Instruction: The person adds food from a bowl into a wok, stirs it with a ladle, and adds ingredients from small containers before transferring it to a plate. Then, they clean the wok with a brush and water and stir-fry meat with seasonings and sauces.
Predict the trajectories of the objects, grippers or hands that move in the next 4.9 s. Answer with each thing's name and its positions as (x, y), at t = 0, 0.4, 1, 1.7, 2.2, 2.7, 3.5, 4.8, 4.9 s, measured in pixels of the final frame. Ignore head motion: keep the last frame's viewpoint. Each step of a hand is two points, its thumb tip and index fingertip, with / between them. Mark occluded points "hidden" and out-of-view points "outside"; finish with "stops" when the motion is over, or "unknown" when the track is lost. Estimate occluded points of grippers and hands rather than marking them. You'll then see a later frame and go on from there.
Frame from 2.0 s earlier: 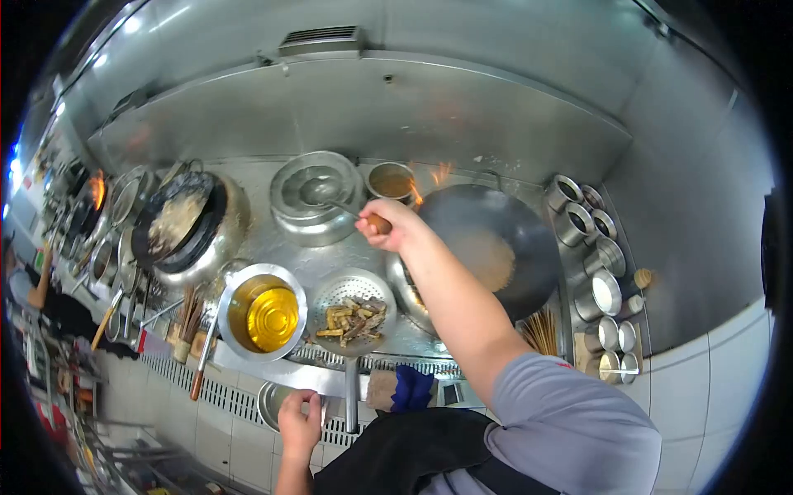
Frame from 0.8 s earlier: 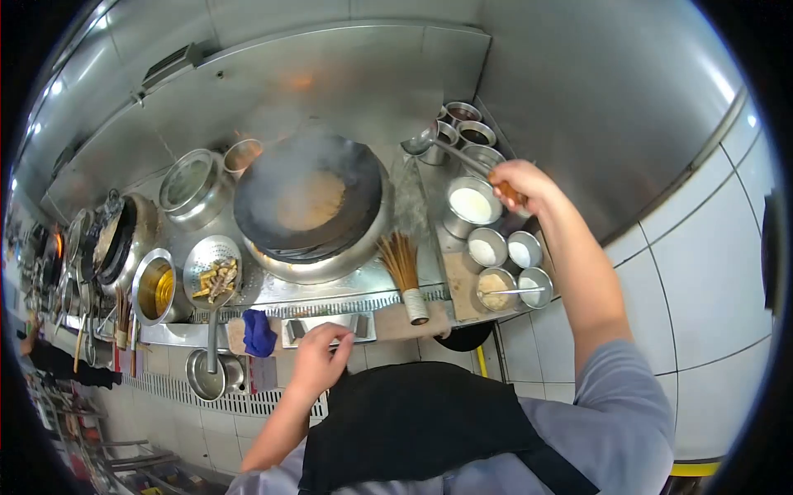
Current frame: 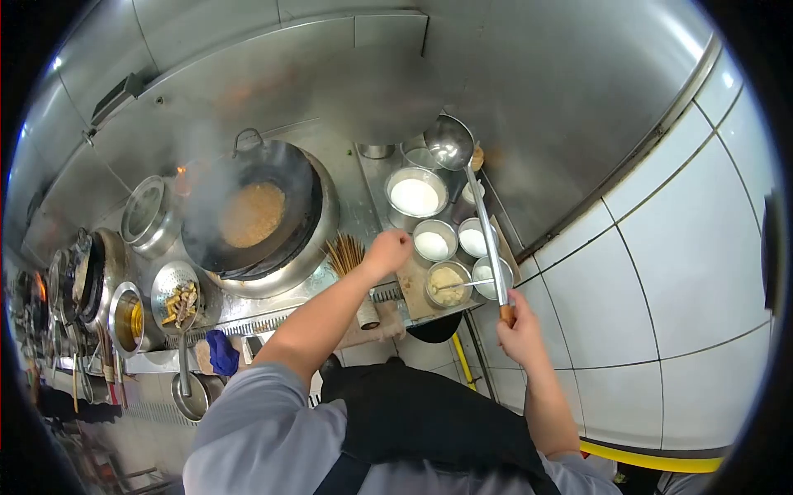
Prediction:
steel ladle with wooden handle: (477, 198) (446, 220) (451, 222) (449, 218) (451, 214) (464, 218) (418, 209) (243, 232) (232, 244)
pile of fried food pieces: (181, 304) (181, 304) (181, 304) (181, 304) (181, 304) (181, 304) (181, 304) (168, 315) (162, 316)
left hand: (410, 239)/(406, 241) (403, 209)/(406, 220) (399, 208)/(403, 219) (401, 205)/(404, 217) (397, 231)/(398, 241) (344, 289)/(349, 296) (248, 329)/(252, 330) (186, 375)/(187, 373) (182, 382)/(185, 378)
right hand: (502, 314)/(512, 285) (483, 307)/(487, 281) (483, 304)/(486, 278) (482, 306)/(485, 283) (482, 299)/(488, 276) (488, 296)/(487, 291) (461, 294)/(462, 291) (282, 288)/(280, 269) (273, 298)/(273, 279)

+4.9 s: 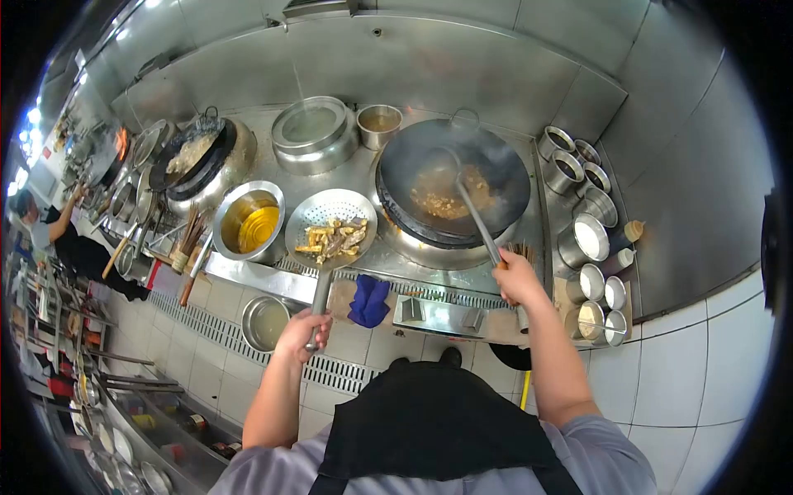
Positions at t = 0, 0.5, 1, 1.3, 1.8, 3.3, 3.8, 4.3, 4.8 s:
steel ladle with wooden handle: (471, 208) (478, 217) (503, 200) (504, 212) (522, 191) (531, 203) (519, 211) (518, 250) (504, 217)
perforated steel strainer: (331, 230) (348, 176) (414, 134) (393, 123) (400, 127) (333, 217) stops
blue cloth: (368, 301) (368, 301) (368, 301) (368, 301) (368, 301) (374, 289) (417, 261) (457, 263) (438, 308)
large black wok: (454, 181) (454, 181) (454, 181) (454, 181) (454, 181) (454, 181) (454, 181) (455, 191) (449, 209)
pile of fried food pieces: (333, 238) (349, 184) (446, 190) (446, 190) (446, 190) (446, 190) (446, 190) (450, 182) (478, 153)
left hand: (326, 317)/(328, 313) (326, 292)/(324, 285) (363, 236)/(352, 214) (357, 230)/(342, 206) (359, 224)/(346, 202) (367, 276)/(363, 277) (401, 239)/(426, 249) (456, 245)/(458, 245) (446, 283)/(447, 279)
right hand: (498, 275)/(493, 257) (511, 279)/(502, 262) (515, 256)/(515, 246) (534, 273)/(526, 259) (538, 256)/(542, 237) (548, 283)/(552, 261) (553, 306)/(557, 279) (599, 327)/(590, 296) (567, 293)/(563, 264)

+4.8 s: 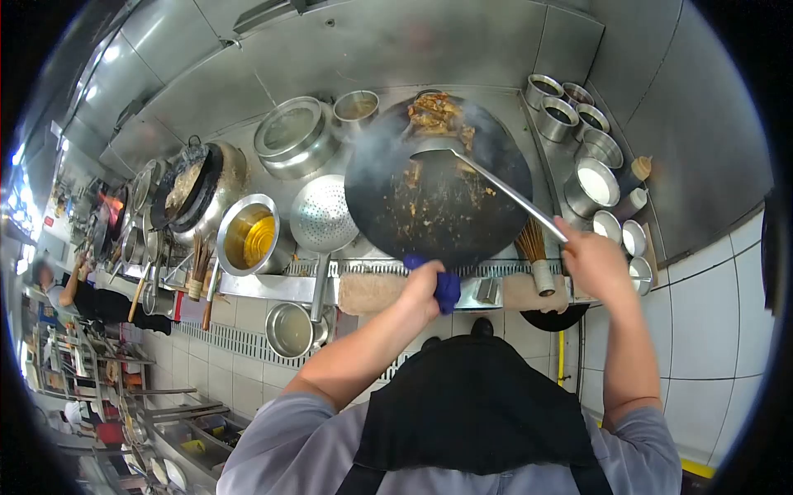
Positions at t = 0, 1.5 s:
steel ladle with wooden handle: (489, 178) (474, 192)
blue cloth: (442, 286) (426, 226)
large black wok: (437, 181) (436, 157)
pile of fried food pieces: (437, 116) (422, 162)
left hand: (444, 259)/(445, 254) (432, 210)/(433, 212)
right hand: (574, 249)/(565, 217) (557, 258)/(548, 229)

